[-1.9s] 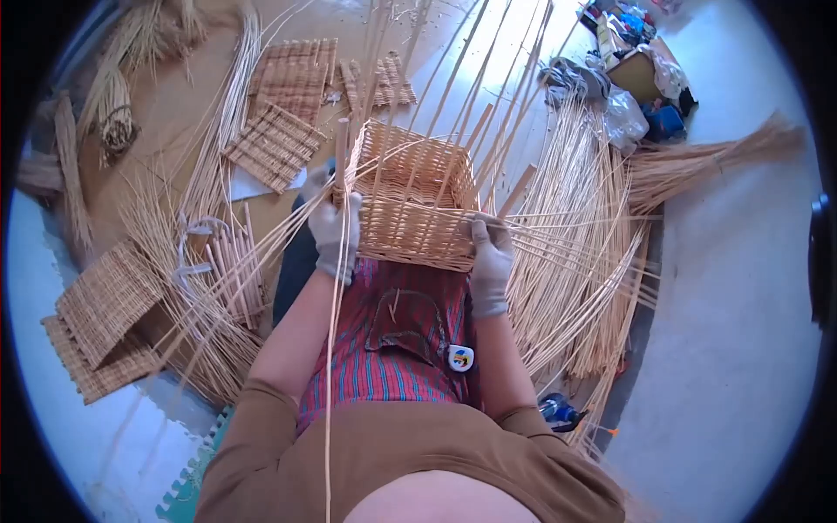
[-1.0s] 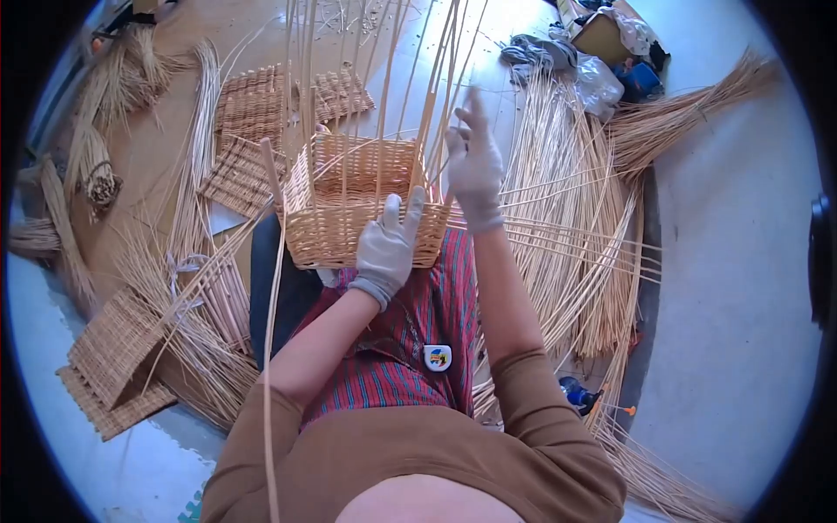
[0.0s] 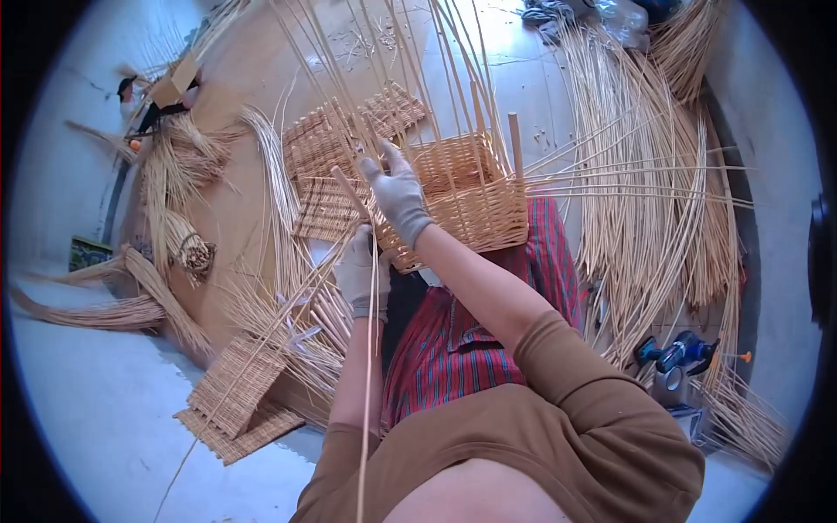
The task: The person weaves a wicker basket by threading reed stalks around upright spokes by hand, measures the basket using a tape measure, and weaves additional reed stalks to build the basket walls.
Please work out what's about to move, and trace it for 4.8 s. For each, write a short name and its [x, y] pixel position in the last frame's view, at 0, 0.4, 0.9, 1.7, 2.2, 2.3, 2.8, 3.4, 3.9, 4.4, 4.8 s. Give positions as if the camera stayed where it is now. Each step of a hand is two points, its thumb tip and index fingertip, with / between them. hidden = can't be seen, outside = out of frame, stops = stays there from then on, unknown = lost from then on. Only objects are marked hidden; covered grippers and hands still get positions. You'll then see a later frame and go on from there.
wicker basket: [449, 200] [455, 199] [434, 200] [437, 196] [443, 189] [442, 189] [440, 185] [440, 185] [443, 185] [440, 186] [458, 184]
left hand: [390, 252]/[364, 225] [393, 254]/[369, 228] [423, 252]/[406, 213] [467, 219]/[459, 176] [440, 219]/[428, 203] [389, 221]/[379, 220] [389, 244]/[386, 239] [363, 215]/[360, 206] [375, 225]/[365, 219] [376, 215]/[380, 195] [388, 200]/[378, 193]
right hand: [361, 159]/[384, 146] [367, 171]/[377, 139] [466, 182]/[460, 178] [469, 121]/[468, 84] [495, 198]/[506, 159] [493, 196]/[503, 155] [355, 275]/[343, 259] [361, 278]/[340, 255] [360, 281]/[350, 264] [411, 261]/[394, 249] [373, 142]/[358, 111]

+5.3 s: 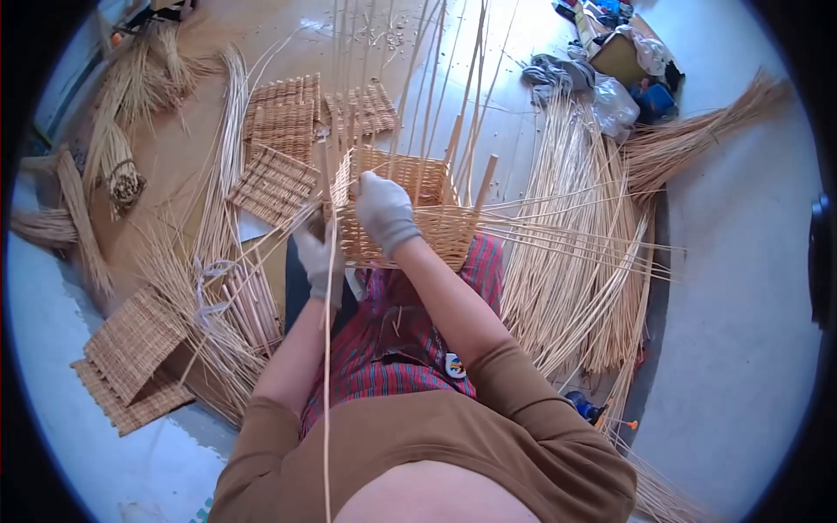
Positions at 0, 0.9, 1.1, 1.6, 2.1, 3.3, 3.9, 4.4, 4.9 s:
wicker basket: [412, 212] [393, 210] [391, 212] [384, 210] [392, 210] [397, 213] [397, 210] [407, 212] [412, 215]
left hand: [337, 219]/[319, 205] [411, 213]/[417, 176] [430, 233]/[448, 196] [464, 231]/[452, 206] [485, 160]/[489, 145] [377, 243]/[369, 194] [413, 233]/[428, 200] [325, 212]/[321, 189] [346, 202]/[338, 197]
right hand: [361, 188]/[363, 183] [483, 207]/[482, 200] [498, 155]/[525, 126] [473, 224]/[478, 189] [462, 193]/[481, 185] [400, 146]/[417, 107] [499, 217]/[508, 199] [314, 265]/[308, 245] [369, 157]/[371, 120]

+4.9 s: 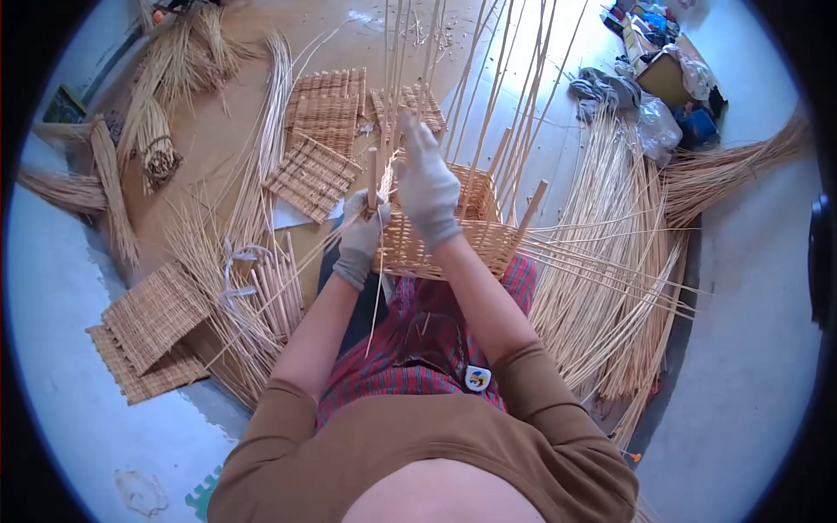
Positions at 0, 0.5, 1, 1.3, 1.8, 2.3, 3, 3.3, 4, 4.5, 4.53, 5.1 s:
wicker basket: [451, 225] [444, 218] [450, 219] [435, 217] [449, 224] [455, 224] [445, 222] [438, 218] [447, 219] [443, 219] [444, 218] [437, 218]
left hand: [386, 206]/[378, 200] [412, 237]/[408, 216] [478, 249]/[498, 213] [467, 254]/[478, 229] [377, 229]/[366, 208] [380, 228]/[367, 210] [405, 245]/[417, 205] [441, 239]/[454, 202] [367, 213]/[360, 208] [365, 215]/[367, 197] [366, 214]/[371, 194] [385, 207]/[381, 202]
right hand: [415, 165]/[420, 128] [486, 217]/[492, 212] [536, 220]/[541, 205] [473, 158]/[498, 131] [392, 138]/[409, 147] [423, 165]/[428, 140] [451, 151]/[461, 116] [518, 219]/[522, 207] [529, 251]/[529, 230] [359, 282]/[351, 266] [367, 281]/[357, 267] [437, 173]/[467, 135]

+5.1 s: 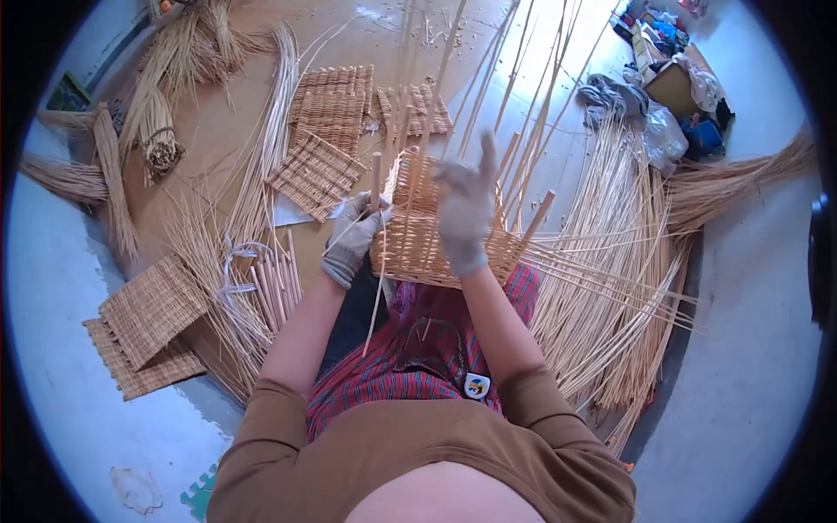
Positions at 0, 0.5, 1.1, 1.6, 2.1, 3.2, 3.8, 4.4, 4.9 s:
left hand: [389, 212]/[386, 206] [379, 229]/[366, 197] [331, 239]/[342, 239] [448, 259]/[458, 213] [442, 253]/[460, 212] [417, 215]/[387, 210] [395, 220]/[374, 186] [394, 207]/[389, 197] [384, 206]/[373, 188]
right hand: [445, 181]/[477, 143] [499, 256]/[491, 247] [524, 268]/[517, 257] [496, 173]/[502, 146] [495, 179]/[493, 132] [463, 201]/[470, 189] [372, 256]/[369, 233] [428, 177]/[435, 133] [348, 153]/[355, 154]

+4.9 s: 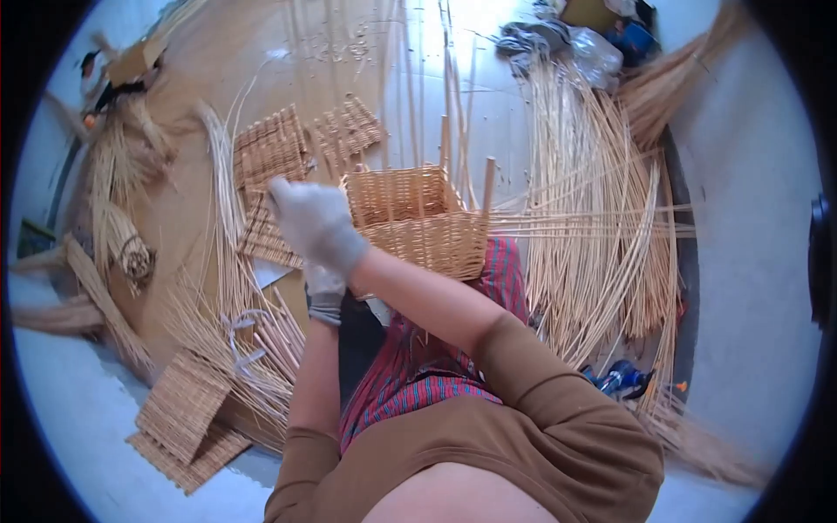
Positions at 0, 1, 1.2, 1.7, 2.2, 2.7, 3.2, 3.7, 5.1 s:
wicker basket: [416, 222] [404, 234] [406, 231] [406, 231] [406, 231] [409, 235] [365, 211] [404, 183] [410, 212]
tape measure: hidden hidden hidden [453, 251] [521, 159] [518, 198] [513, 306] [501, 114] [508, 200]
left hand: [337, 236]/[321, 223] [351, 252]/[335, 232] [345, 254]/[322, 244] [434, 251]/[427, 245] [302, 192]/[297, 184] [455, 227]/[433, 193] [406, 170]/[359, 119] [251, 186]/[269, 160] [287, 165]/[312, 167]
right hand: [275, 207]/[281, 205] [454, 370]/[451, 344] [469, 374]/[469, 358] [449, 267]/[438, 220] [500, 158]/[509, 157] [524, 171]/[515, 178] [536, 284]/[520, 292] [519, 81]/[494, 98] [539, 173]/[510, 186]

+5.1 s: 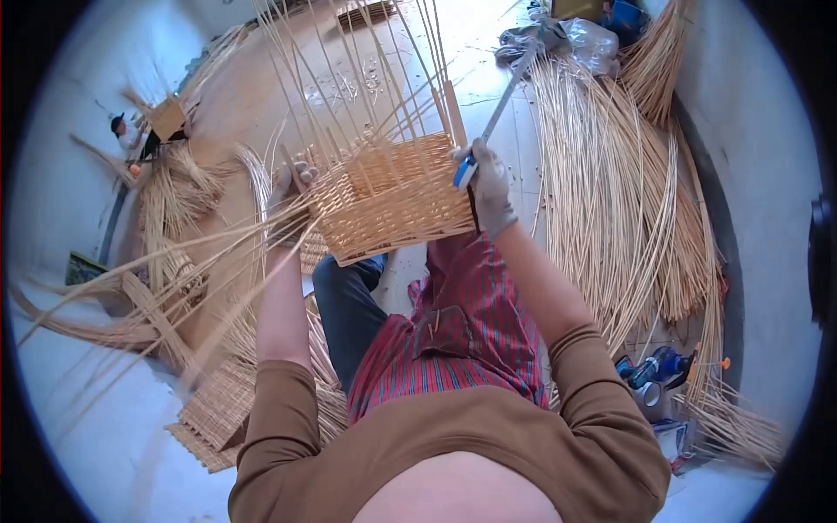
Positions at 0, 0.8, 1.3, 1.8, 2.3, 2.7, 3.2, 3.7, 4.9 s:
wicker basket: [392, 200] [393, 231] [399, 229] [400, 227] [400, 227] [400, 227] [403, 226] [397, 227] [392, 226]
tape measure: [464, 171] [442, 227] [455, 227] [412, 182] [450, 130] [455, 140] hidden hidden [463, 346]
left hand: [285, 170]/[304, 170] [436, 258]/[439, 211] [428, 267]/[429, 233] [294, 209]/[286, 181] [297, 193]/[306, 183] [302, 191]/[309, 180] [331, 261]/[327, 253] [329, 269]/[329, 264] [372, 245]/[372, 242]
right hand: [482, 140]/[460, 158] [451, 204]/[444, 207] [470, 207]/[457, 214] [412, 185]/[425, 186] [465, 132]/[467, 129] [473, 146]/[457, 141] [450, 313]/[438, 285] [316, 342]/[281, 327] [375, 200]/[371, 195]

